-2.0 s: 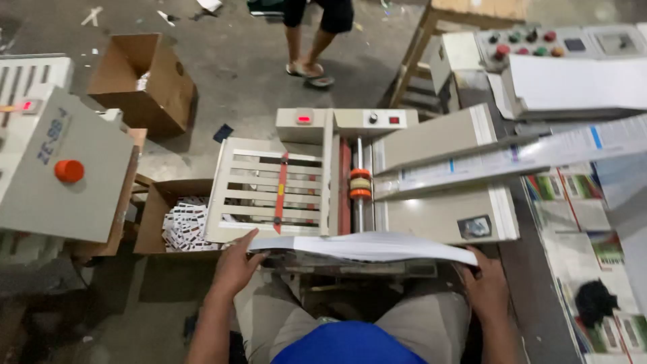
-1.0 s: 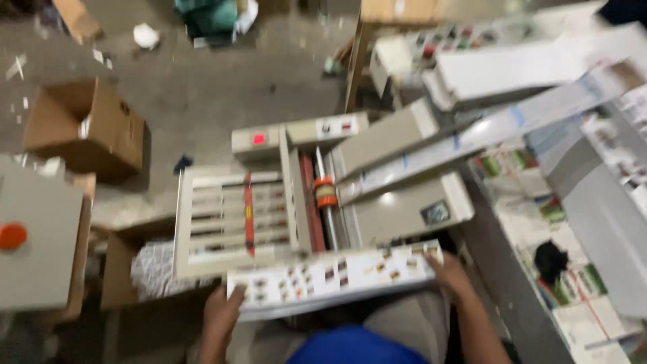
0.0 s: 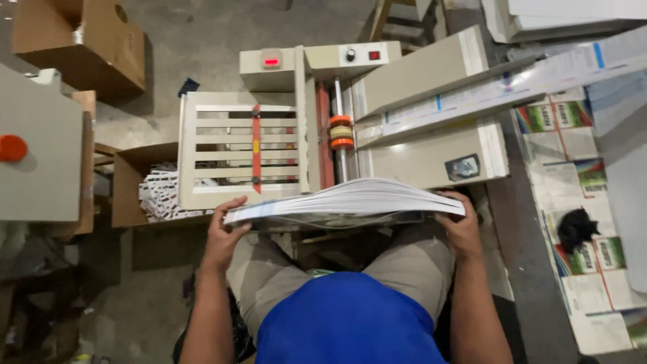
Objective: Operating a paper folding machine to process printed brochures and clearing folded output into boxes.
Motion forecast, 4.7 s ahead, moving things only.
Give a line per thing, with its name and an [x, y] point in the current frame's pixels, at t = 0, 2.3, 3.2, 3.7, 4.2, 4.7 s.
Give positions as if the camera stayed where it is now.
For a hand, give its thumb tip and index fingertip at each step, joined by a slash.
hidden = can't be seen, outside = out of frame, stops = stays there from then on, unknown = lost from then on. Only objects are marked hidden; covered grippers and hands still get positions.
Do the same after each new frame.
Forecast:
stack of long printed brochure sheets: [349, 200] [359, 213] [342, 213] [329, 223] [321, 218] [324, 217]
left hand: [254, 226]/[239, 203] [242, 202]/[236, 192] [233, 218]/[236, 221] [228, 233]/[230, 237] [220, 229]/[227, 227] [223, 225]/[233, 222]
right hand: [430, 216]/[447, 193] [454, 217]/[451, 214] [435, 207]/[446, 195] [436, 214]/[444, 202] [417, 213]/[424, 208] [408, 209]/[417, 202]

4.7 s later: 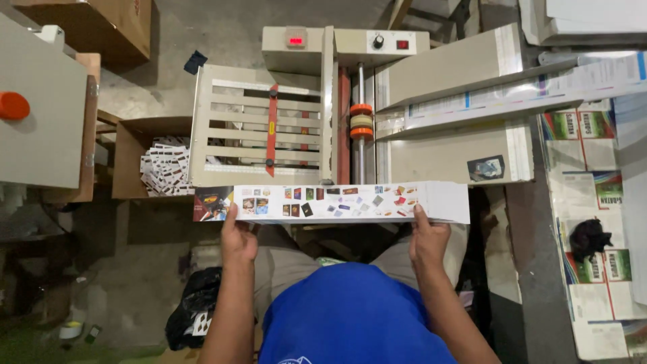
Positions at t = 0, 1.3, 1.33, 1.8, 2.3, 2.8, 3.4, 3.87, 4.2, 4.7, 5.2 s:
stack of long printed brochure sheets: [332, 204] [318, 199] [320, 200] [352, 197] [505, 145] [380, 213] [346, 201] [338, 205] stops
left hand: [227, 203]/[237, 201] [238, 206]/[242, 197] [239, 204]/[246, 194] [271, 220]/[283, 184] [338, 255]/[347, 207] [308, 237]/[304, 214] [299, 210]/[292, 198] [295, 215]/[294, 200] [293, 217]/[283, 194] [290, 219]/[278, 206] [287, 216]/[279, 199]
right hand: [419, 204]/[429, 198] [358, 246]/[373, 203] [341, 254]/[359, 197] [342, 211]/[378, 177] [467, 190]/[489, 163] [524, 197]/[492, 177] [432, 232]/[463, 191] [397, 217]/[397, 198] [387, 218]/[396, 196] [405, 218]/[401, 198] [402, 217]/[402, 195]

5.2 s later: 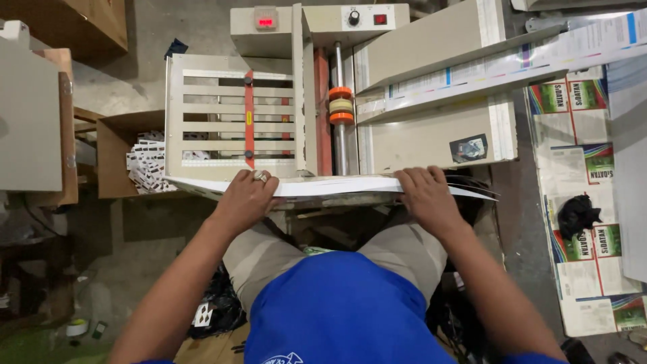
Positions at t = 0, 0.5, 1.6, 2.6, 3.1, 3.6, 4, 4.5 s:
stack of long printed brochure sheets: [334, 187] [333, 186] [339, 206] [364, 208] outside outside outside outside
left hand: [280, 203]/[269, 186] [273, 201]/[269, 186] [261, 223]/[256, 215] [267, 234]/[272, 202] [485, 50]/[497, 9] [494, 37]/[500, 19] [494, 35]/[496, 16] [496, 39]/[487, 34]
right hand: [399, 196]/[398, 173] [405, 195]/[401, 173] [402, 202]/[403, 191] [426, 228]/[421, 223] outside outside outside outside

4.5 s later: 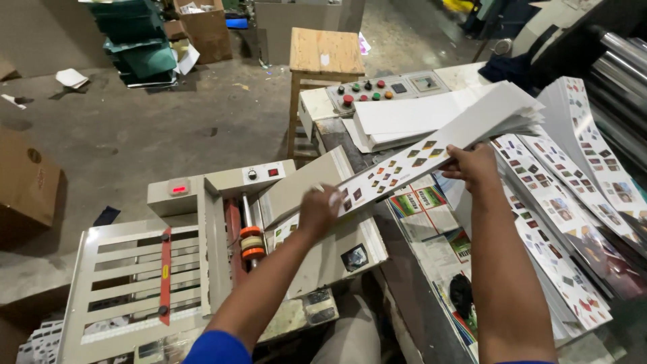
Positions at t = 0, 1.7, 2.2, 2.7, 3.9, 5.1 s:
stack of long printed brochure sheets: [414, 162] hidden hidden [402, 185] stops
black cloth: [461, 293] [461, 293] [461, 293] [461, 293] [421, 266] [261, 249]
left hand: [344, 199]/[339, 196] [188, 329]/[185, 334] [190, 333]/[186, 337] [188, 333]/[184, 336] [218, 317]/[219, 319] [191, 330]/[192, 338]

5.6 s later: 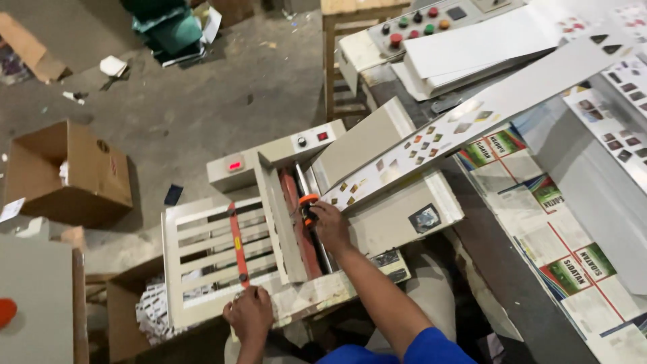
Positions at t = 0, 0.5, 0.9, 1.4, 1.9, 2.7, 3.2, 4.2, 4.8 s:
black cloth: [310, 211] [315, 210] [322, 209] [338, 217] [338, 246] [338, 312] [326, 332] [310, 337] [318, 331]
left hand: [260, 291]/[260, 294] [260, 291]/[260, 294] [261, 290]/[260, 292] [258, 288]/[256, 294] [259, 284]/[261, 291] [322, 339]/[329, 344] [303, 344]/[303, 332] [301, 344]/[306, 337] [309, 327]/[304, 320]
right hand: [321, 222]/[311, 209] [323, 216]/[317, 209] [327, 213]/[323, 203] [345, 215]/[346, 204] [450, 273]/[452, 268] [341, 292]/[329, 277] [347, 339]/[334, 311] [313, 351]/[304, 304] [323, 333]/[316, 318]

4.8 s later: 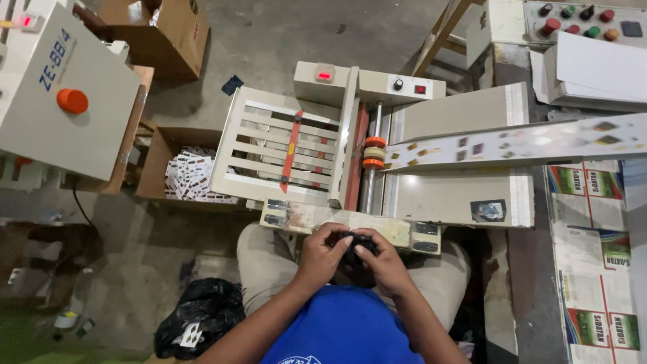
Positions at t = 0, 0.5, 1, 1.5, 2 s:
black cloth: [353, 248] [354, 236] [384, 154] [385, 156] [390, 154]
left hand: [352, 238]/[350, 231] [341, 234]/[339, 230] [306, 209]/[306, 207] [307, 211]/[308, 202] [301, 208]/[305, 204]
right hand: [356, 251]/[354, 237] [347, 242]/[347, 225] [382, 158]/[387, 147] stops

